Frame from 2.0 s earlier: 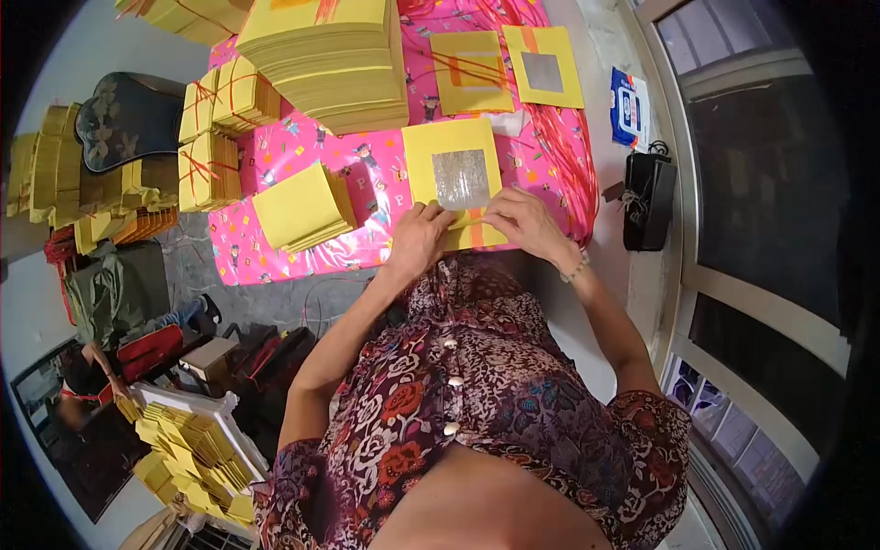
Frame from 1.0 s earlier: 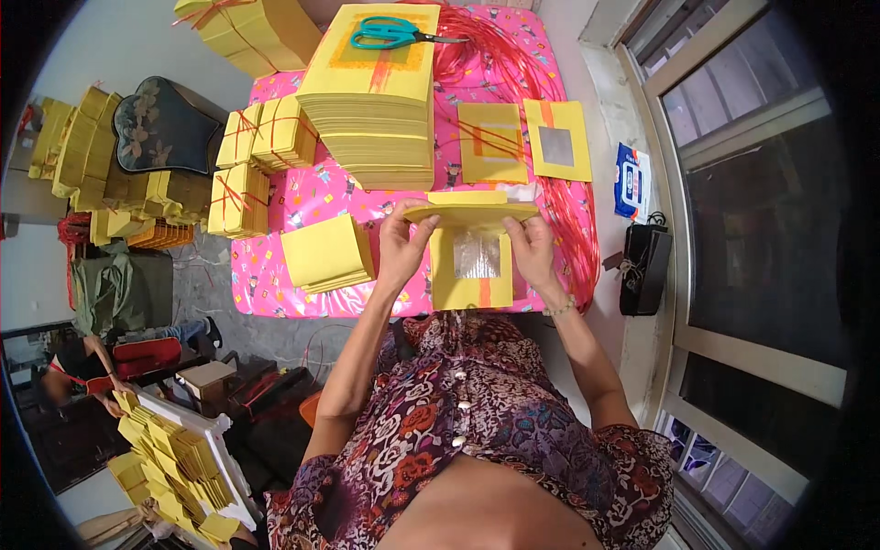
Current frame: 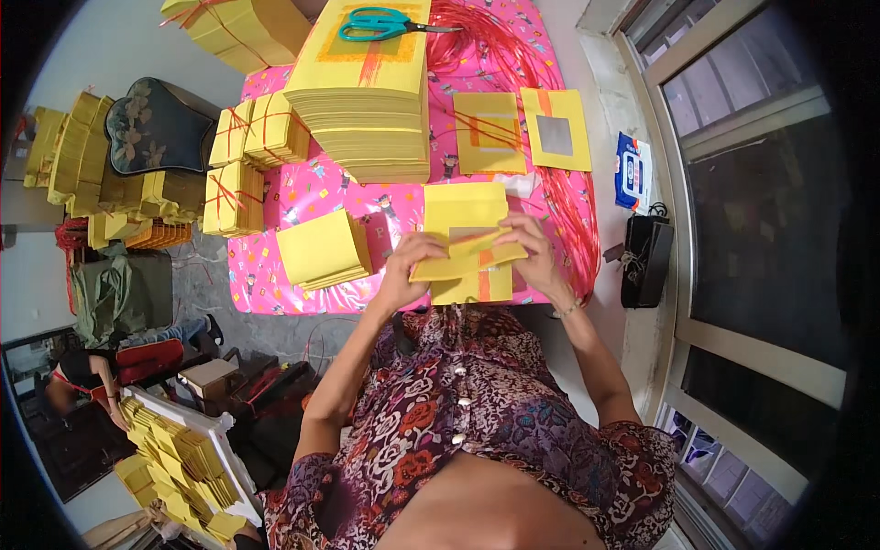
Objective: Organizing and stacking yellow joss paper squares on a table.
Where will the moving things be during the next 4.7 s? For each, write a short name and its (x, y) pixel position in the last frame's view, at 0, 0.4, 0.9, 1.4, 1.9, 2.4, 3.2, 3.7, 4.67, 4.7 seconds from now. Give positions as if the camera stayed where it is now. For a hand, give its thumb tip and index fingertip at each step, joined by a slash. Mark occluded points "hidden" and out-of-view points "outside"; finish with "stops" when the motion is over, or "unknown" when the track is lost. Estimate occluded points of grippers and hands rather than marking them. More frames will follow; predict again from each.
folded bunch of yellow joss paper: (467, 256) (458, 217) (474, 223) (486, 232) (490, 233) (479, 241) (481, 230) (489, 238) (486, 253) (487, 252)
left hand: (439, 266)/(443, 256) (445, 243)/(446, 240) (453, 244)/(431, 219) (466, 241)/(459, 222) (470, 237)/(462, 228) (463, 243)/(461, 236) (470, 235)/(467, 214) (475, 244)/(465, 216) (473, 251)/(465, 219) (472, 252)/(466, 219)
right hand: (504, 252)/(500, 242) (483, 250)/(506, 229) (474, 242)/(482, 221) (482, 253)/(484, 226) (489, 242)/(487, 223) (479, 252)/(479, 236) (482, 240)/(481, 222) (493, 245)/(492, 222) (523, 214)/(506, 208) (525, 211)/(508, 205)

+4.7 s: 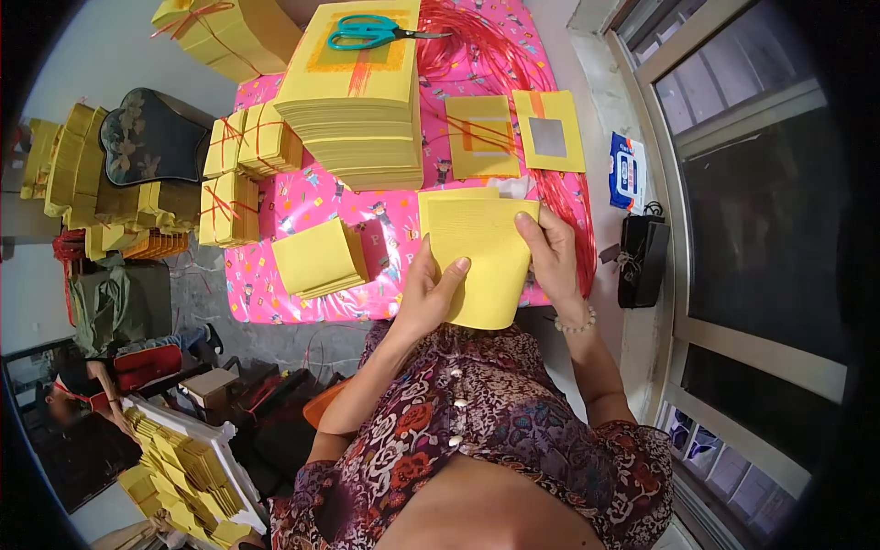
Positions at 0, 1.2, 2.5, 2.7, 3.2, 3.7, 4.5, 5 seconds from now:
folded bunch of yellow joss paper: (483, 258) (437, 248) (382, 296) (354, 268) (319, 253) (332, 261) stops
left hand: (468, 259)/(460, 226) (426, 249)/(416, 220) (377, 293)/(368, 275) (326, 280)/(312, 267) (296, 258)/(278, 247) (313, 267)/(302, 262) (323, 278)/(304, 258) (347, 272)/(327, 255)
right hand: (519, 217)/(502, 211) (467, 256)/(462, 265) (417, 268)/(416, 265) (397, 247)/(394, 241) (349, 246)/(360, 251) (359, 262)/(375, 265) (361, 264)/(375, 257) (462, 243)/(462, 237)

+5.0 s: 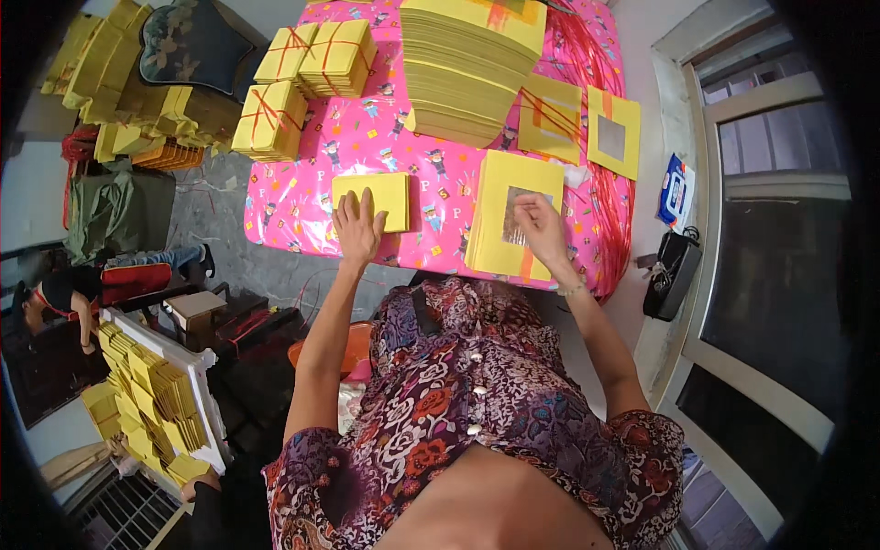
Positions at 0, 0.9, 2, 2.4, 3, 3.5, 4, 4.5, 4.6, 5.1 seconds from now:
folded bunch of yellow joss paper: (518, 214) (518, 214) (517, 212) (519, 206) (535, 195) (532, 203) (534, 206) (539, 199) stops
left hand: (383, 213)/(366, 191) (393, 195)/(386, 176) (499, 272)/(504, 251) (495, 265)/(509, 248) (514, 202)/(517, 192) (507, 205)/(506, 181) (514, 206)/(514, 184) (514, 205)/(514, 191) (521, 204)/(522, 186) (527, 184)/(531, 184)
right hand: (515, 211)/(515, 206) (528, 280)/(532, 257) (526, 266)/(528, 263) (526, 263)/(529, 259) (533, 216)/(536, 183) (519, 215)/(528, 190) (520, 218)/(527, 195) (531, 206)/(532, 190) (536, 204)/(534, 190) (551, 186)/(537, 179)

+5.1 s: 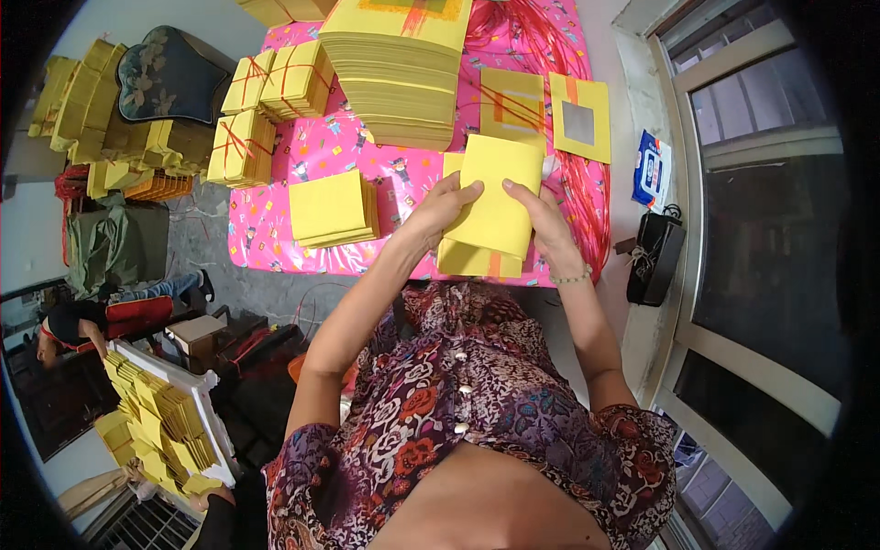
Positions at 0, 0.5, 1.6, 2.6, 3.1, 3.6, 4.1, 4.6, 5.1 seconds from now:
folded bunch of yellow joss paper: (495, 194) (493, 197) (489, 193) (493, 194) (486, 188) (493, 201) (507, 222) (484, 225) (456, 214)
left hand: (484, 182)/(491, 181) (482, 182)/(486, 185) (479, 181)/(482, 171) (478, 185)/(478, 163) (470, 176)/(477, 167) (473, 201)/(465, 175) (478, 228)/(471, 202) (465, 219)/(457, 180) (439, 210)/(432, 175)
right hand: (508, 181)/(497, 175) (504, 183)/(496, 176) (506, 178)/(494, 170) (526, 169)/(508, 164) (499, 180)/(497, 175) (516, 177)/(503, 167) (543, 189)/(524, 178) (518, 175)/(500, 178) (495, 186)/(485, 206)

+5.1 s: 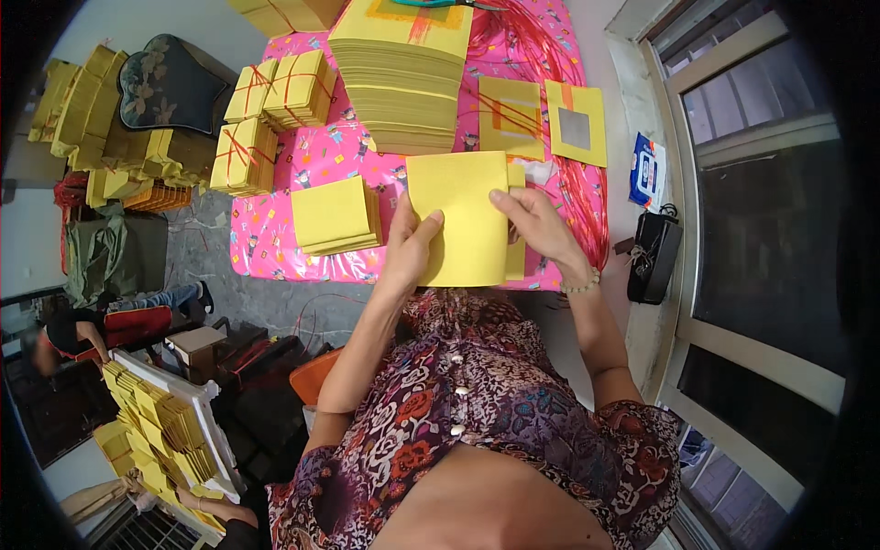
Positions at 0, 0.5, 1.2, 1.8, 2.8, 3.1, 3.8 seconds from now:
folded bunch of yellow joss paper: (459, 217) (440, 204) (420, 193) (422, 193) (423, 204) (425, 224) (363, 205)
left hand: (443, 213)/(435, 179) (422, 200)/(415, 175) (406, 192)/(412, 184) (405, 194)/(415, 190) (402, 217)/(388, 195) (403, 231)/(393, 214) (326, 213)/(314, 200)
right hand: (497, 189)/(488, 209) (463, 203)/(467, 221) (444, 199)/(460, 219) (444, 198)/(460, 218) (462, 219)/(457, 216) (458, 205)/(458, 206) (401, 200)/(397, 200)

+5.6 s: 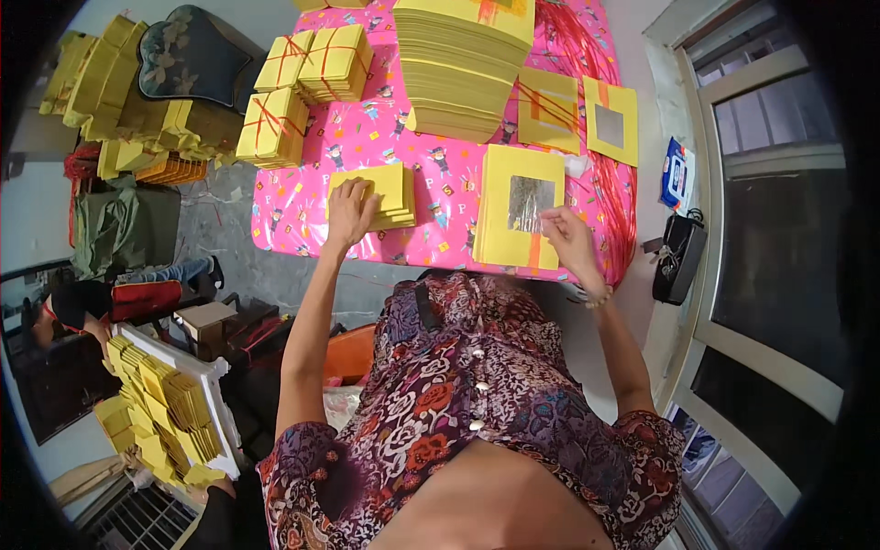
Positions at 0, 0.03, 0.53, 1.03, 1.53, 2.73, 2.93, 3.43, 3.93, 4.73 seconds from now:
folded bunch of yellow joss paper: (371, 191) (371, 189) (368, 189) (374, 196) (373, 198) (409, 206) (422, 203) (431, 199) (437, 199) (413, 223)
left hand: (374, 198)/(367, 184) (376, 199)/(368, 184) (386, 214)/(369, 184) (349, 204)/(330, 201) (351, 208)/(341, 206) (361, 197)/(392, 179) (382, 187)/(411, 169) (379, 188)/(420, 166) (381, 201)/(415, 177) (413, 183)/(434, 161)
right hand: (541, 223)/(540, 217) (542, 224)/(540, 218) (431, 214)/(431, 209) (420, 214)/(423, 216) (403, 200)/(406, 210) (452, 246)/(468, 207) (474, 227)/(478, 208) (471, 249)/(490, 198) (484, 246)/(500, 199) (541, 208)/(544, 182)

